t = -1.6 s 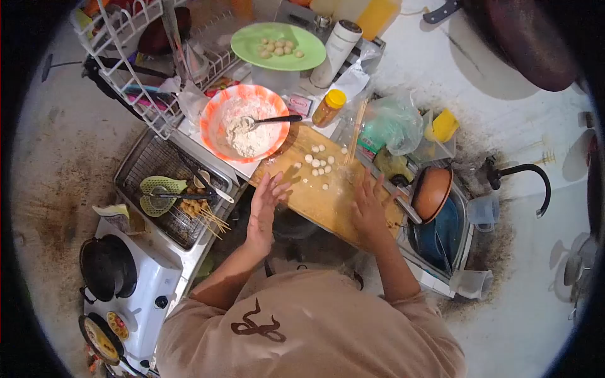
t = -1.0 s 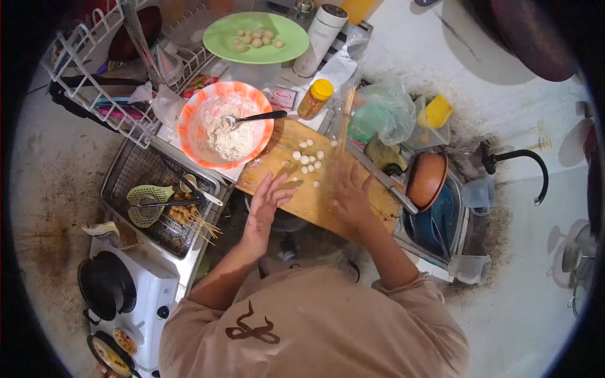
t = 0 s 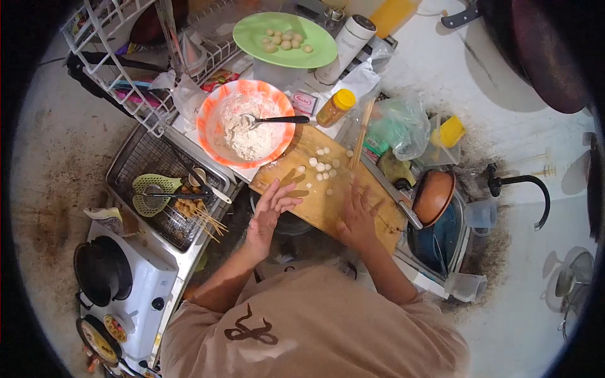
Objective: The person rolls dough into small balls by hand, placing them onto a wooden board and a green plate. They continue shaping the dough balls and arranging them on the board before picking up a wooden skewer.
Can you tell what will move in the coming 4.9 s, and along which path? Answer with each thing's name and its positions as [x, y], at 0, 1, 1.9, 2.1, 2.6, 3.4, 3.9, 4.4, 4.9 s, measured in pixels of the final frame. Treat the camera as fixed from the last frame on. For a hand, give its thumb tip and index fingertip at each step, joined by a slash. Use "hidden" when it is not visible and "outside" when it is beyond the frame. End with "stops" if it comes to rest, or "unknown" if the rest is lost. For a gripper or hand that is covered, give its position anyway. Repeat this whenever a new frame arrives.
left hand: [251, 218]/[278, 179] [263, 214]/[296, 183] [265, 237]/[298, 197] [257, 240]/[288, 198] [256, 253]/[287, 206] [309, 265]/[330, 217] [364, 242]/[368, 222] [370, 217]/[383, 207] [366, 227]/[395, 208]
right hand: [333, 220]/[346, 188] [337, 228]/[349, 195] [332, 220]/[339, 189] [358, 216]/[370, 190] [358, 219]/[369, 193] [406, 211]/[419, 185] [383, 220]/[374, 216] [365, 250]/[367, 239] [343, 292]/[357, 259]

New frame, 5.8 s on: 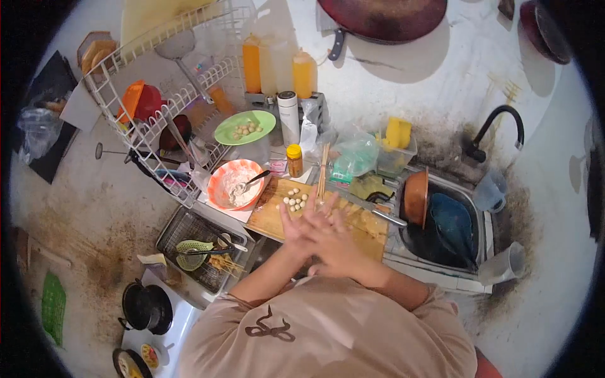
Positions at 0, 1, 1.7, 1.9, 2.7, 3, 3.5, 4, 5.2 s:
left hand: [284, 202]/[321, 185] [274, 222]/[259, 191] [240, 229]/[234, 209] [237, 223]/[235, 203] [234, 224]/[243, 199] [233, 228]/[243, 203] [228, 235]/[240, 208] [229, 237]/[241, 210] [236, 235]/[248, 211]
right hand: [312, 274]/[292, 236] [323, 231]/[319, 209] [314, 222]/[319, 201] [321, 238]/[325, 216] [310, 237]/[315, 215] [315, 220]/[318, 198] [312, 224]/[313, 206] [306, 230]/[305, 212] [328, 227]/[325, 205]

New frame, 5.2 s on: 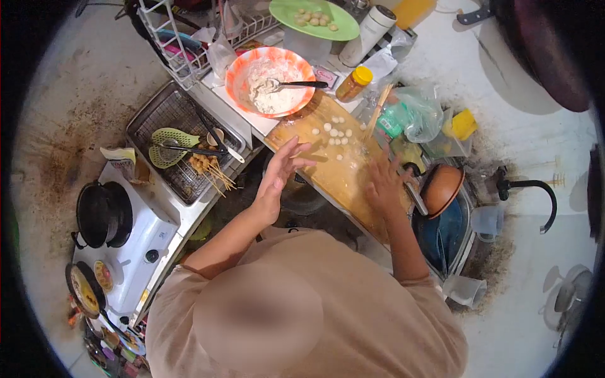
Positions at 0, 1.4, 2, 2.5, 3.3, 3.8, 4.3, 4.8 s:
small white dough ball: hidden [369, 181] [346, 126] [327, 192] hidden hidden [362, 120] hidden
left hand: [280, 179]/[297, 136] [296, 210]/[305, 158] [221, 231]/[226, 173] [315, 148]/[349, 141] [393, 173]/[404, 161] [409, 191]/[408, 143] [353, 209]/[362, 158] [279, 205]/[282, 170]
right hand: [362, 182]/[370, 156] [372, 187]/[370, 176] [347, 129]/[345, 119] [332, 197]/[329, 183] [343, 235]/[354, 191] [372, 188]/[385, 149] [366, 113]/[377, 101] [357, 107]/[361, 95]

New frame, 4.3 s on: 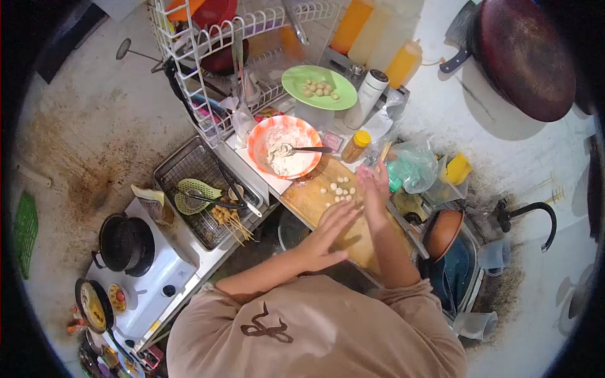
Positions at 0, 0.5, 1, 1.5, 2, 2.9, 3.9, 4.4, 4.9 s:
left hand: [350, 252]/[356, 211] [290, 250]/[293, 222] [268, 240]/[271, 244] [243, 241]/[249, 243] [274, 174]/[266, 140] [283, 135]/[277, 132] [288, 149]/[288, 139] [293, 151]/[293, 128] [293, 144]/[295, 137]
right hand: [365, 172]/[375, 160] [358, 167]/[361, 156] [280, 155]/[272, 144] [280, 149]/[280, 148] [284, 140]/[284, 135] [282, 155]/[281, 148] [297, 137]/[295, 147] [300, 153]/[296, 143] [295, 148]/[293, 140]

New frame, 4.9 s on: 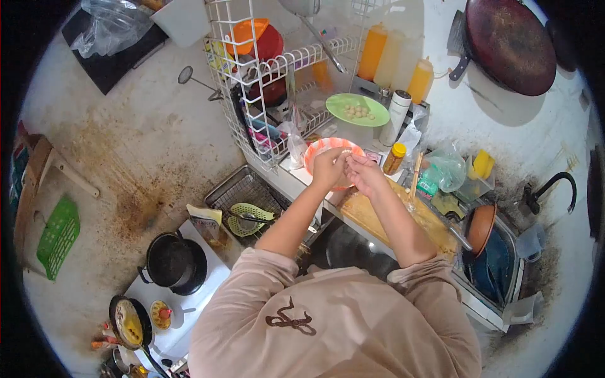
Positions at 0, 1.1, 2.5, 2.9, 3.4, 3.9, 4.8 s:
small white dough ball: [344, 155] [320, 155] [399, 229] hidden hidden hidden hidden
left hand: [346, 155]/[347, 150] [328, 153]/[330, 148] [407, 223]/[408, 218] [392, 227]/[400, 225] [400, 226]/[428, 227] [416, 210]/[442, 219] [411, 214]/[449, 216]
right hand: [348, 159]/[345, 153] [346, 169]/[346, 154] [408, 242]/[414, 214] [424, 238]/[422, 220] [410, 248]/[408, 225] [427, 234]/[441, 204] [417, 240]/[432, 200]

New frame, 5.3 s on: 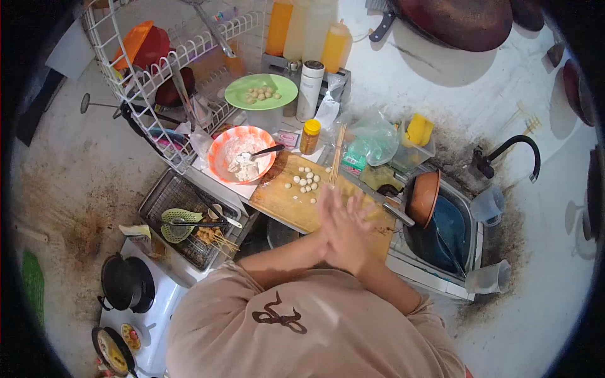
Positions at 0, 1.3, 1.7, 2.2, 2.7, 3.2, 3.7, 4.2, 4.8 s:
metal spoon with black handle: [261, 152] [261, 152] [261, 152] [261, 152] [261, 152] [261, 152] [261, 152] [261, 152] [245, 150]
left hand: [322, 198]/[354, 188] [331, 192]/[358, 186] [322, 197]/[349, 190] [286, 183]/[305, 168] [220, 207]/[239, 189] [213, 210]/[230, 192] [219, 204]/[237, 186] [217, 216]/[216, 200] [201, 216]/[196, 198]
right hand: [320, 240]/[327, 196] [329, 231]/[346, 190] [332, 224]/[338, 193] [374, 180]/[356, 184] [316, 171]/[317, 156] [324, 202]/[322, 190] [322, 198]/[323, 188] [242, 168]/[238, 160] [228, 155]/[229, 154]

